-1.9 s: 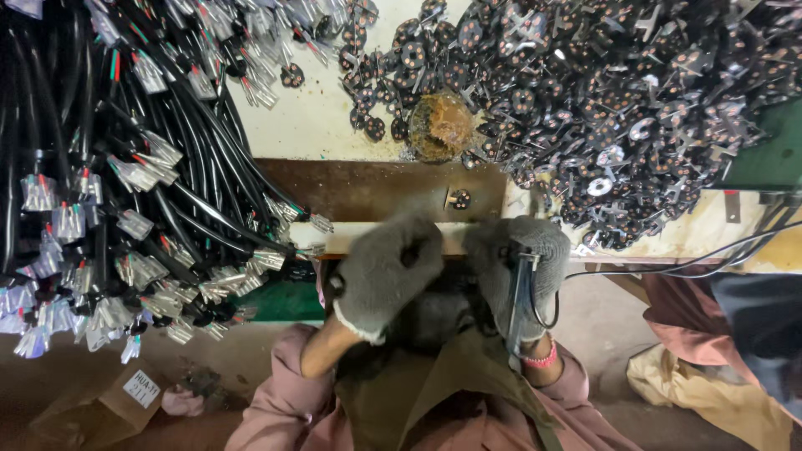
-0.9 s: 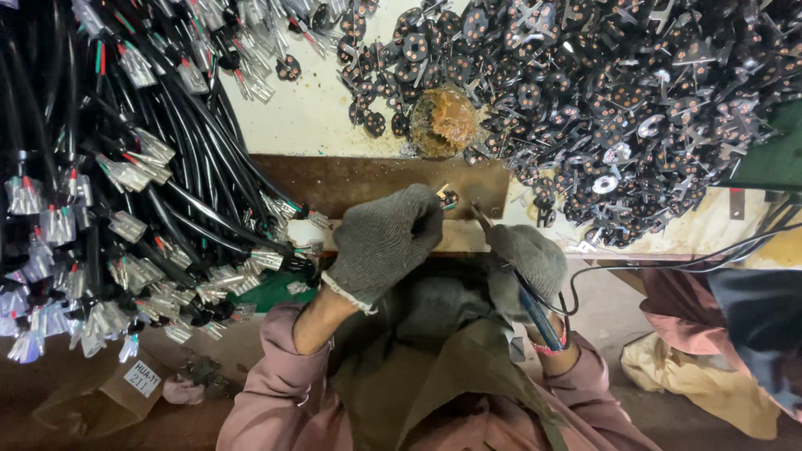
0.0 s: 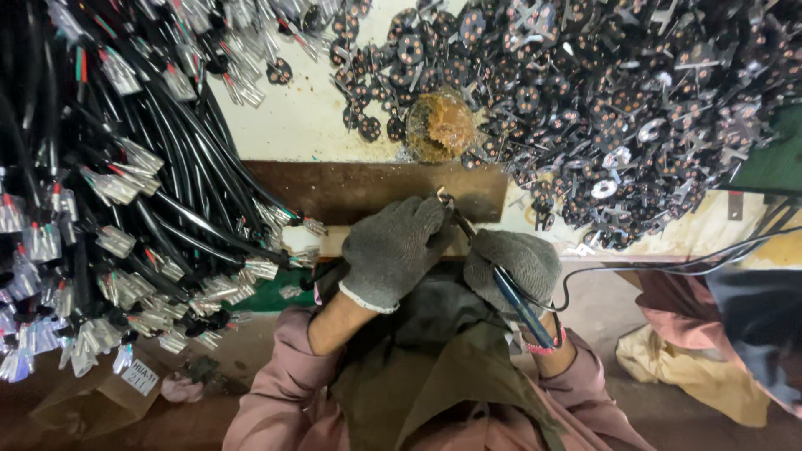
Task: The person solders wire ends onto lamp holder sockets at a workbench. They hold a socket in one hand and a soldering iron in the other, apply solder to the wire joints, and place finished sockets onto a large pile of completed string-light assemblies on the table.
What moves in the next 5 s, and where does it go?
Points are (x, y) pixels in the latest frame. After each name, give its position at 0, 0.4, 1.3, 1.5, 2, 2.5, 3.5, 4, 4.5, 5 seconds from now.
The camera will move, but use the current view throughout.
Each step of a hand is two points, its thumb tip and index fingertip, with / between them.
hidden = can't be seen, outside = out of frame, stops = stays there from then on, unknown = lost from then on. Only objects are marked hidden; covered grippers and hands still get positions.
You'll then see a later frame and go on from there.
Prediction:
blue-handled soldering iron: (500, 273) (506, 273) (499, 276) (501, 275) (502, 275) (506, 275) (535, 289) (487, 256) (521, 266) (501, 262)
round black socket with metal bracket: (445, 199) (448, 199) (448, 201) (449, 201) (449, 201) (450, 200) (451, 212) (440, 215) (427, 217) (425, 196)
black cable with coloured wire ends: (321, 273) (322, 276) (326, 279) (327, 279) (327, 279) (327, 277) (320, 285) (320, 280) (419, 225) (438, 237)
left hand: (446, 228)/(439, 212) (442, 220)/(440, 206) (447, 230)/(440, 209) (447, 227)/(441, 211) (448, 231)/(439, 216) (446, 223)/(442, 206) (442, 221)/(436, 218) (452, 243)/(439, 223) (418, 230)/(423, 219) (424, 251)/(438, 226)
right hand: (467, 258)/(480, 243) (468, 258)/(482, 243) (466, 263)/(477, 245) (466, 265)/(480, 244) (469, 266)/(483, 247) (475, 256)/(488, 240) (500, 262)/(507, 250) (465, 231)/(476, 210) (471, 253)/(481, 235) (449, 249)/(473, 229)

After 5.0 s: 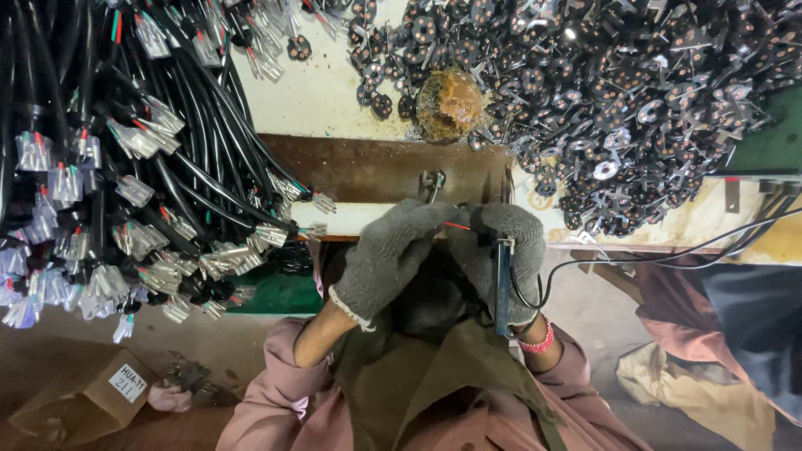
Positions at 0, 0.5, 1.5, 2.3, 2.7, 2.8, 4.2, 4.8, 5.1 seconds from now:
blue-handled soldering iron: (505, 254) (514, 252) (517, 254) (529, 241) (520, 244) (499, 245) (501, 241) (511, 263) (512, 263)
round black socket with metal bracket: (434, 182) (426, 178) (447, 186) (404, 49) (417, 152) (440, 186) (460, 194) stops
black cable with coloured wire ends: (445, 224) (439, 218) (452, 218) (430, 83) (435, 195) (445, 224) (454, 200) (330, 249) (333, 249)
left hand: (430, 235)/(445, 210) (427, 225)/(422, 213) (444, 229)/(439, 220) (421, 92)/(420, 89) (436, 195)/(429, 184) (441, 229)/(439, 216) (450, 204)/(441, 199) (452, 203)/(448, 191) (454, 219)/(451, 200)
right hand: (455, 240)/(479, 221) (465, 234)/(492, 214) (476, 229)/(481, 223) (490, 209)/(502, 204) (486, 207)/(487, 204) (463, 231)/(470, 217) (463, 213)/(472, 192) (481, 244)/(495, 226) (482, 248)/(496, 229)

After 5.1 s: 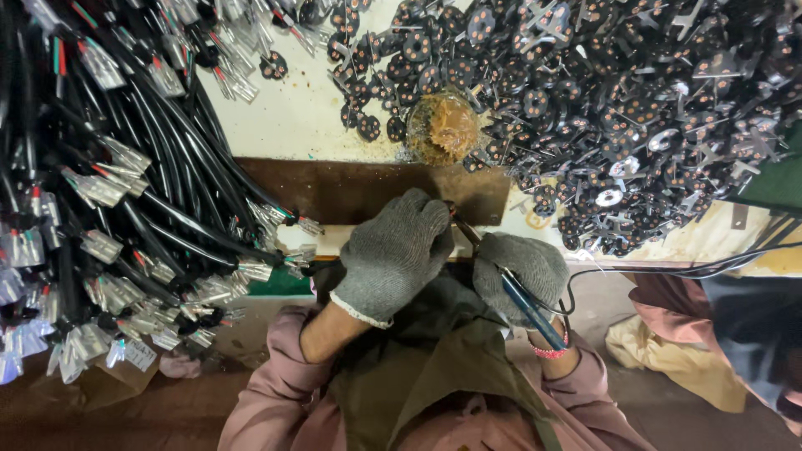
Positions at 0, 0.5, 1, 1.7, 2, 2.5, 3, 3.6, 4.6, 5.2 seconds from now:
blue-handled soldering iron: (506, 278) (501, 284) (507, 275) (506, 280) (497, 280) (496, 279) (506, 281) (525, 256) (540, 311) (501, 251)
round black socket with metal bracket: (449, 209) (445, 211) (445, 205) (447, 207) (446, 208) (447, 208) (448, 209) (408, 198) (422, 210) hidden
black cable with coloured wire ends: (321, 271) (323, 280) (320, 277) (320, 275) (320, 276) (322, 275) (322, 274) (304, 269) (309, 275) (422, 223)
left hand: (446, 236)/(444, 218) (457, 241)/(441, 228) (452, 232)/(444, 218) (452, 244)/(442, 225) (450, 245)/(447, 220) (451, 242)/(443, 223) (447, 247)/(441, 221) (404, 211)/(393, 218) (419, 225)/(411, 224) (407, 243)/(404, 221)
right hand: (476, 260)/(490, 244) (473, 268)/(485, 249) (472, 264)/(482, 245) (471, 270)/(476, 248) (466, 275)/(477, 250) (470, 268)/(480, 250) (475, 267)/(484, 252) (494, 202)/(511, 191) (495, 247)/(502, 230) (464, 223)/(492, 207)

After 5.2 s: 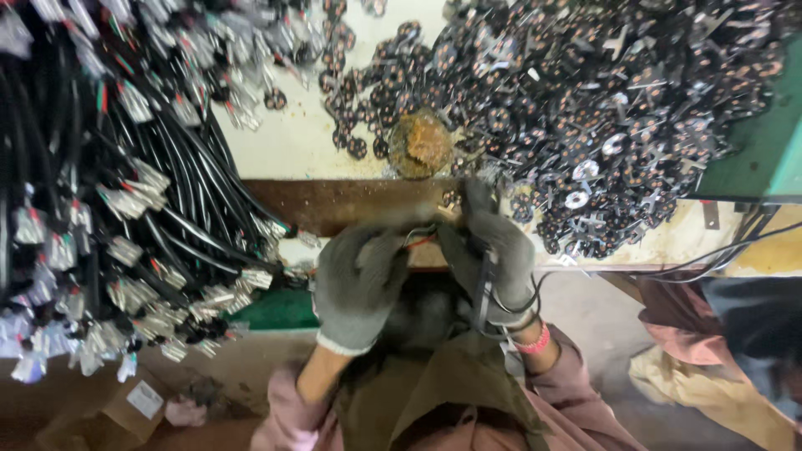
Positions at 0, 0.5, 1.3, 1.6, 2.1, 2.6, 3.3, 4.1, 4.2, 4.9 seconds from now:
blue-handled soldering iron: (489, 261) (535, 247) (506, 298) (550, 288) (517, 284) (515, 293) (518, 284) (521, 273) (516, 277) (499, 267)
black cable with coloured wire ends: hidden hidden hidden (440, 267) (429, 248) (437, 265) (442, 261) (443, 264) (446, 260) (405, 182)
right hand: (453, 237)/(477, 220) (497, 238)/(504, 213) (476, 260)/(492, 252) (485, 251)/(503, 238) (477, 260)/(495, 239) (452, 268)/(481, 267) (462, 270)/(468, 254) (501, 242)/(508, 232) (473, 253)/(503, 242) (452, 226)/(466, 217)

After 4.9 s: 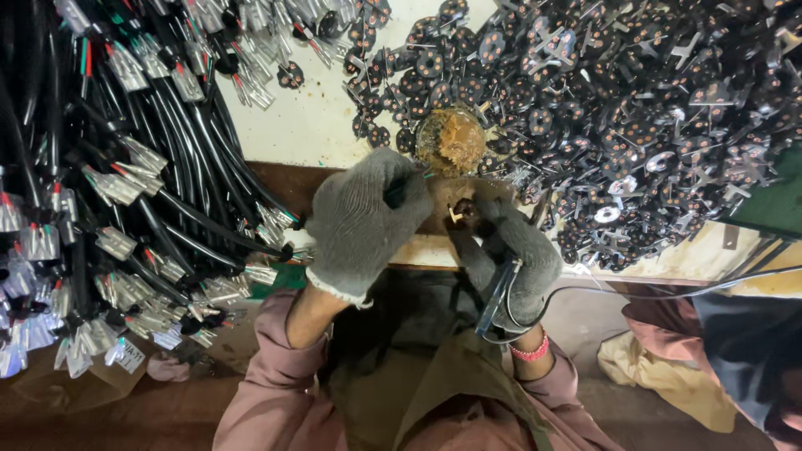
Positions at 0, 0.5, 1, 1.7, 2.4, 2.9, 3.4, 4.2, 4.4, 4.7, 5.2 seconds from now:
blue-handled soldering iron: (511, 271) (497, 269) (507, 289) (492, 291) (500, 287) (497, 287) (502, 284) (502, 292) (533, 279) (550, 341) (559, 316)
round black socket with metal bracket: (462, 212) (443, 214) (445, 214) (445, 211) (447, 210) (447, 212) (448, 211) (448, 215) (449, 214) (428, 226) (454, 222)
black cable with coloured wire ends: (424, 177) (422, 226) (435, 220) (315, 274) (316, 273) (318, 274) (316, 273) (318, 276) (317, 276) (310, 271) (319, 270)
left hand: (422, 178)/(410, 176) (432, 226)/(425, 218) (434, 229)/(430, 217) (444, 235)/(434, 227) (444, 236)/(443, 218) (444, 239)/(441, 224) (445, 235)/(443, 218) (445, 246)/(440, 226) (443, 236)/(444, 223) (426, 242)/(428, 227) (449, 243)/(444, 228)
right hand: (466, 224)/(481, 215) (465, 247)/(465, 231) (474, 279)/(481, 258) (460, 282)/(474, 259) (468, 272)/(481, 251) (465, 277)/(478, 255) (470, 272)/(482, 252) (481, 279)/(492, 261) (512, 270)/(519, 251) (510, 279)/(522, 260) (502, 282)/(518, 264)

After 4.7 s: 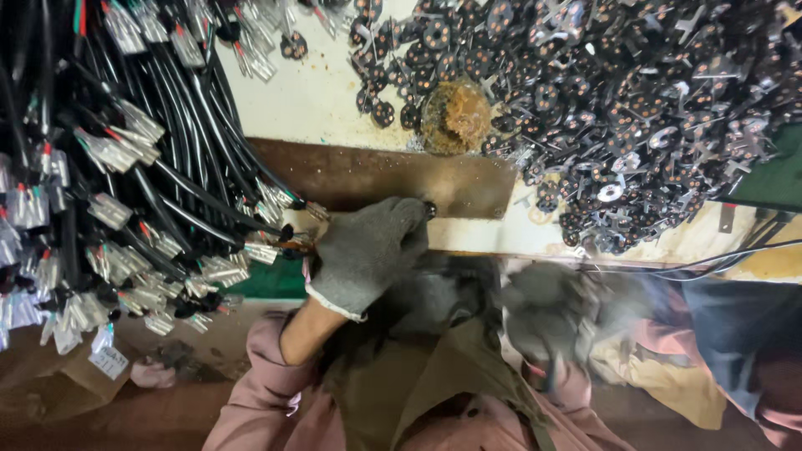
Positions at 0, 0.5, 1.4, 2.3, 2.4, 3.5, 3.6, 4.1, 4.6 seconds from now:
blue-handled soldering iron: (551, 323) (560, 299) (494, 265) (515, 251) (509, 250) (523, 258) (522, 258) (522, 259) (490, 253)
round black socket with metal bracket: (429, 209) (454, 207) (447, 208) (430, 191) (432, 191) (386, 73) (397, 70) (393, 75) (451, 208)
black cable with coloured wire ends: (308, 256) (316, 256) (435, 219) (428, 212) (430, 213) (420, 107) (427, 105) (426, 111) (444, 239)
left hand: (426, 227)/(428, 211) (448, 229)/(443, 214) (430, 219)/(427, 214) (430, 239)/(431, 224) (433, 237)/(434, 223) (412, 119)/(407, 112) (420, 110)/(419, 103) (422, 143)/(415, 136) (439, 244)/(439, 230)
right hand: (511, 263)/(523, 244) (503, 266)/(519, 248) (448, 249)/(463, 225) (464, 233)/(504, 205) (467, 229)/(498, 202) (488, 227)/(503, 220) (486, 226)/(515, 220) (482, 226)/(499, 218) (460, 235)/(476, 214)

